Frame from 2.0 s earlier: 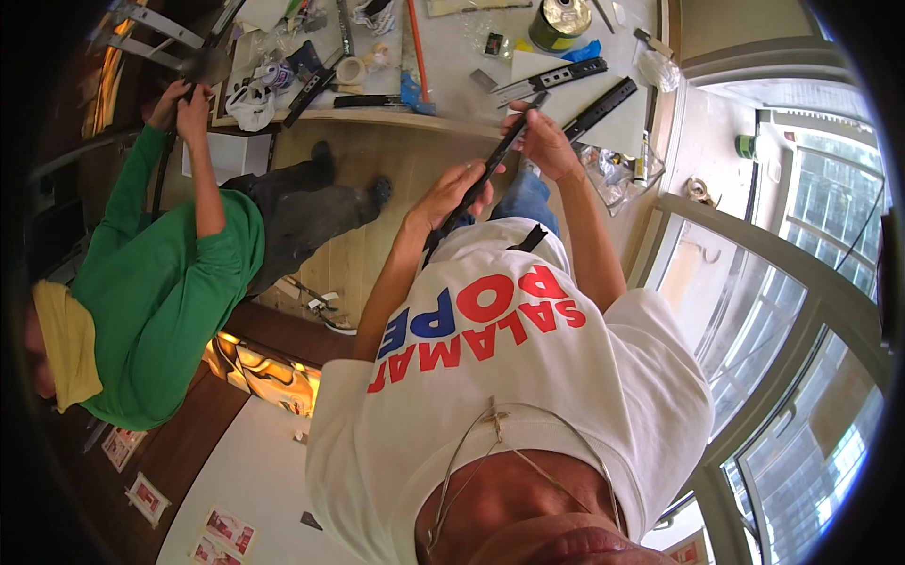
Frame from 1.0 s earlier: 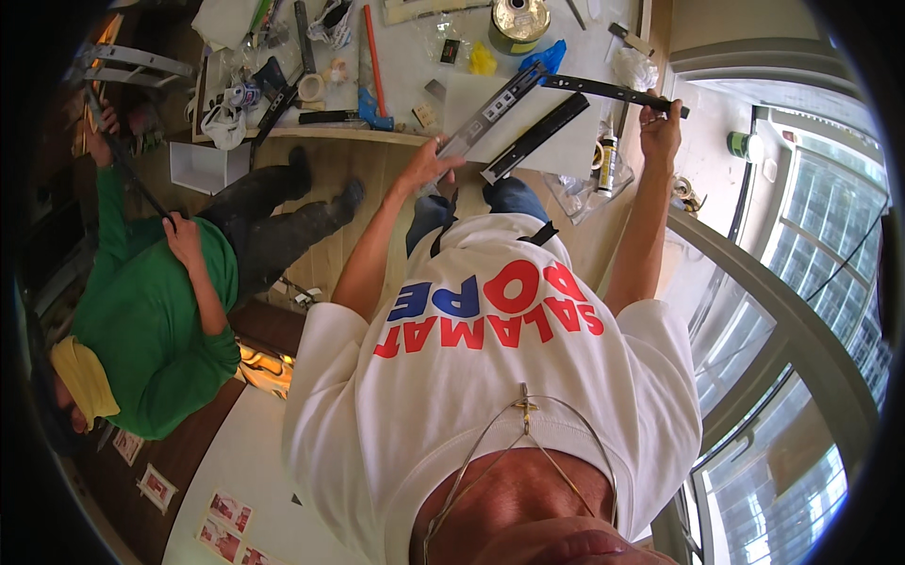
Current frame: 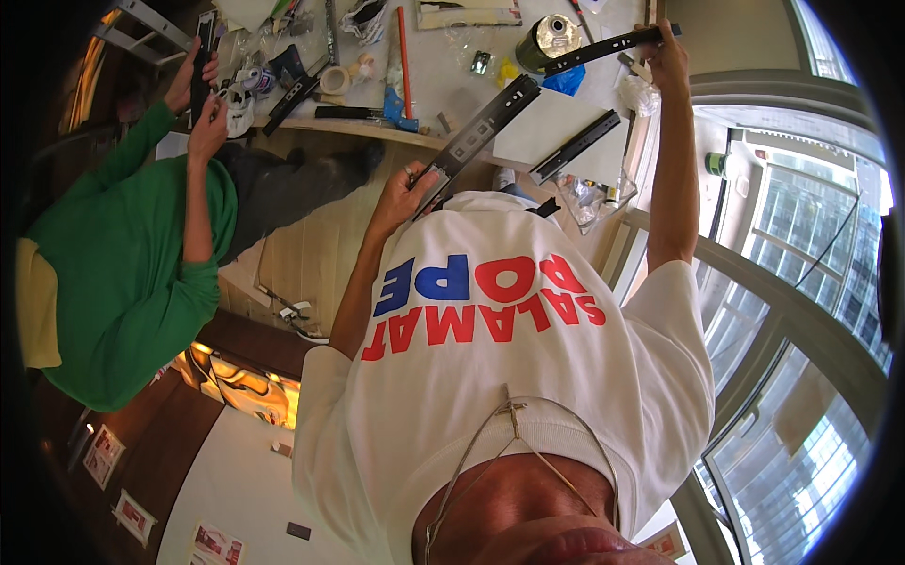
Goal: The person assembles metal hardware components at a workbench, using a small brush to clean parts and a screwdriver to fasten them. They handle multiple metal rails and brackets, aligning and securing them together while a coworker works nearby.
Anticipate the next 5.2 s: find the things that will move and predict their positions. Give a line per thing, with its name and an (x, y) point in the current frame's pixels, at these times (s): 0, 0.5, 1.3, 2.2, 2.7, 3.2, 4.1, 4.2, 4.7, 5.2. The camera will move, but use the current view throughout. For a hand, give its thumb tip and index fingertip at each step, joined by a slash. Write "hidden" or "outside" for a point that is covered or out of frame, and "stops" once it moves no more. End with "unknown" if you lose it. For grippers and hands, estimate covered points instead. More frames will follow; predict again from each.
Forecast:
narrow black inner slide rail: (611, 45) (604, 49) (603, 59) (571, 73) (566, 75) (572, 73) (572, 78) (575, 77) (580, 77) (565, 85)
wide black and silver drawer slide: (474, 137) (488, 134) (503, 139) (492, 141) (489, 138) (487, 141) (493, 144) (493, 143) (502, 141) (497, 157)
left hand: (434, 175)/(435, 184) (444, 169)/(444, 176) (455, 176)/(451, 182) (439, 148)/(439, 172) (438, 142)/(449, 166) (431, 135)/(460, 156) (454, 151)/(471, 149) (457, 156)/(470, 147) (459, 155)/(472, 152) (478, 170)/(482, 160)
right hand: (664, 22)/(649, 27) (649, 31)/(638, 31) (649, 34)/(637, 37) (615, 40)/(600, 44) (614, 42)/(599, 43) (623, 40)/(609, 42) (624, 41)/(612, 43) (625, 41)/(613, 42) (632, 41)/(620, 42) (613, 45)/(599, 45)

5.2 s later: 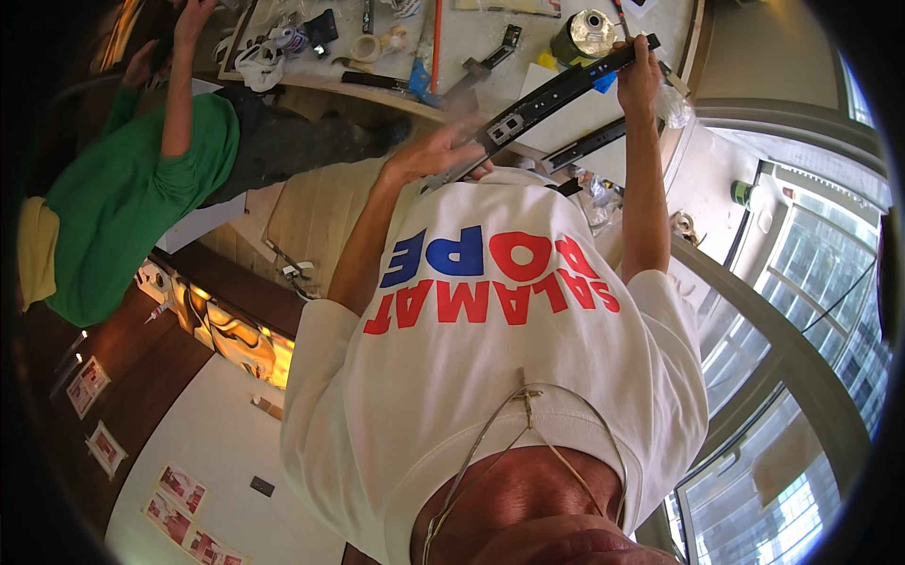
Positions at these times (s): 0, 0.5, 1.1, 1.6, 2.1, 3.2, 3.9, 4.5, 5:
narrow black inner slide rail: (588, 75) (608, 71) (595, 71) (577, 76) (585, 69) (588, 73) (601, 64) (581, 69) (575, 70)
right hand: (643, 41)/(629, 39) (667, 41)/(653, 41) (647, 39)/(634, 40) (628, 38)/(614, 40) (639, 33)/(625, 33) (640, 35)/(627, 38) (658, 34)/(644, 34) (633, 32)/(622, 34) (624, 31)/(609, 33)

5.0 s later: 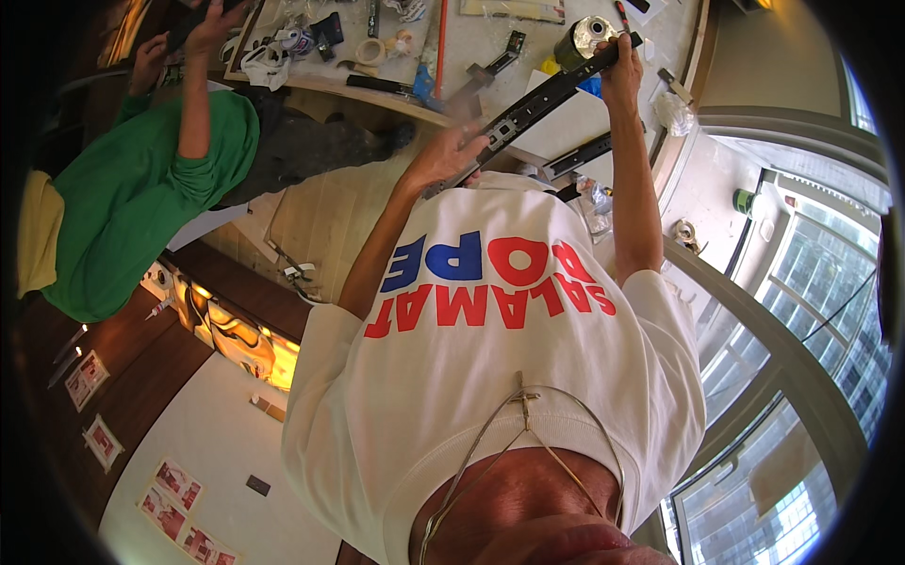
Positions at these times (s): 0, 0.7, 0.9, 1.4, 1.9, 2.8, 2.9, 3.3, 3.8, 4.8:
narrow black inner slide rail: (577, 76) (577, 76) (575, 75) (583, 75) (577, 75) (573, 72) (576, 74) (558, 78) (508, 65) (516, 91)
wide black and silver drawer slide: (501, 133) (501, 128) (501, 127) (502, 126) (497, 127) (496, 127) (499, 130) (477, 141) (432, 157) (418, 200)
left hand: (487, 141)/(486, 148) (487, 137)/(486, 143) (486, 135)/(485, 142) (488, 134)/(490, 138) (482, 138)/(481, 143) (484, 136)/(487, 137) (486, 138)/(488, 140) (459, 150)/(461, 153) (412, 177)/(415, 179) (410, 222)/(413, 225)
right hand: (626, 38)/(611, 40) (626, 40)/(613, 40) (624, 39)/(611, 39) (633, 43)/(617, 43) (614, 45)/(619, 40) (623, 33)/(626, 27) (622, 36)/(625, 30) (609, 26)/(612, 20) (570, 12)/(562, 3) (575, 70)/(572, 66)

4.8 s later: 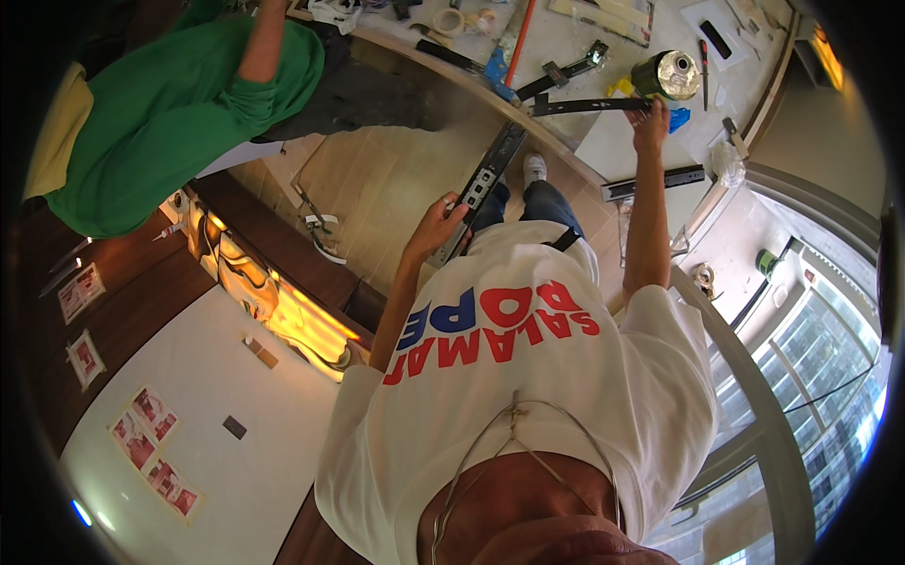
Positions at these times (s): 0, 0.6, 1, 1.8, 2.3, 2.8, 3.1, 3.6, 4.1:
narrow black inner slide rail: (594, 105) (535, 72) (545, 95) (548, 89) stops
wide black and silver drawer slide: (479, 186) (467, 193) (451, 191) (334, 242) (274, 217) (231, 185) (213, 165) (221, 150) (234, 121)
left hand: (466, 206)/(468, 209) (463, 219)/(464, 228) (450, 219)/(453, 222) (340, 263)/(344, 264) (279, 235)/(281, 234) (232, 202)/(234, 199) (212, 180)/(215, 178) (216, 163)/(219, 162) (224, 135)/(228, 132)
right hand: (656, 102)/(653, 96) (580, 78)/(571, 76) (562, 122)/(553, 121) (498, 142)/(501, 152) (395, 147)/(412, 153) (293, 146)/(312, 140) (295, 119)/(306, 119) (309, 65)/(317, 63) (330, 8)/(339, 1)

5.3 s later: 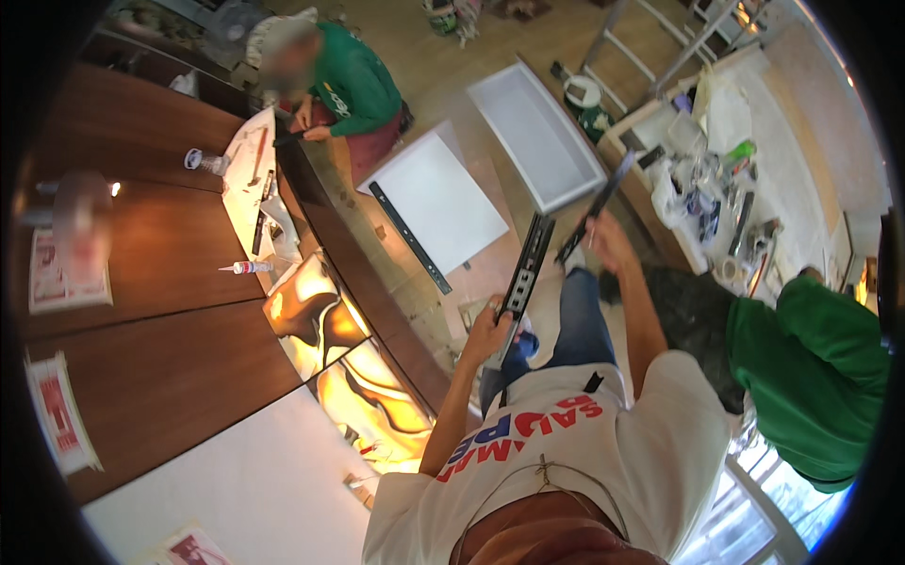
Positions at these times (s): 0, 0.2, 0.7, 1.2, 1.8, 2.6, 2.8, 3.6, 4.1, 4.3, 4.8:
wide black and silver drawer slide: (522, 287) (506, 320) (540, 395) (669, 490) (745, 482) (786, 459) (787, 458) (796, 442) stops
narrow black inner slide rail: (597, 208) (583, 298) (657, 450) outside (749, 542) (819, 465) (824, 452) (832, 423) stops
left hand: (511, 312)/(514, 304) (495, 345)/(497, 338) (521, 407)/(524, 401) (658, 491)/(660, 486) (738, 482)/(739, 479) (779, 465)/(781, 459) (782, 464)/(783, 458) (789, 450)/(789, 444) (789, 444)/(789, 437) stops
right hand: (590, 221)/(586, 213) (572, 297)/(570, 289) (632, 419)/(632, 409) (672, 549)/(676, 541) (739, 550)/(742, 544) (822, 459)/(822, 452) (828, 441)/(828, 435) (838, 406)/(836, 399) (832, 398)/(829, 390) stops

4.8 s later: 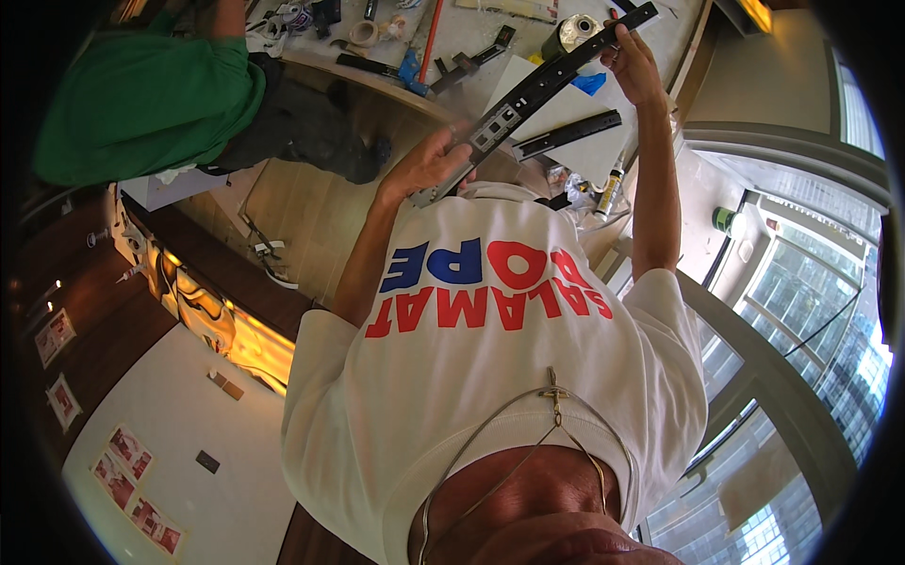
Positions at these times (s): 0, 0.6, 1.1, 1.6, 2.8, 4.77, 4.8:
wide black and silver drawer slide: (493, 130) (495, 134) (490, 151) (494, 167) (476, 168) (482, 175) (482, 177)
narrow black inner slide rail: (595, 44) (588, 52) (579, 65) (581, 75) (514, 98) (531, 104) (531, 107)
left hand: (470, 150)/(482, 135) (470, 157)/(482, 142) (469, 172)/(480, 163) (473, 187)/(487, 176) (446, 155)/(478, 177) (461, 151)/(498, 177) (462, 152)/(499, 177)
right hand: (623, 30)/(604, 26) (614, 38)/(596, 35) (600, 55)/(582, 50) (585, 69)/(573, 66) (533, 69)/(532, 52) (554, 69)/(554, 59) (554, 71)/(554, 61)

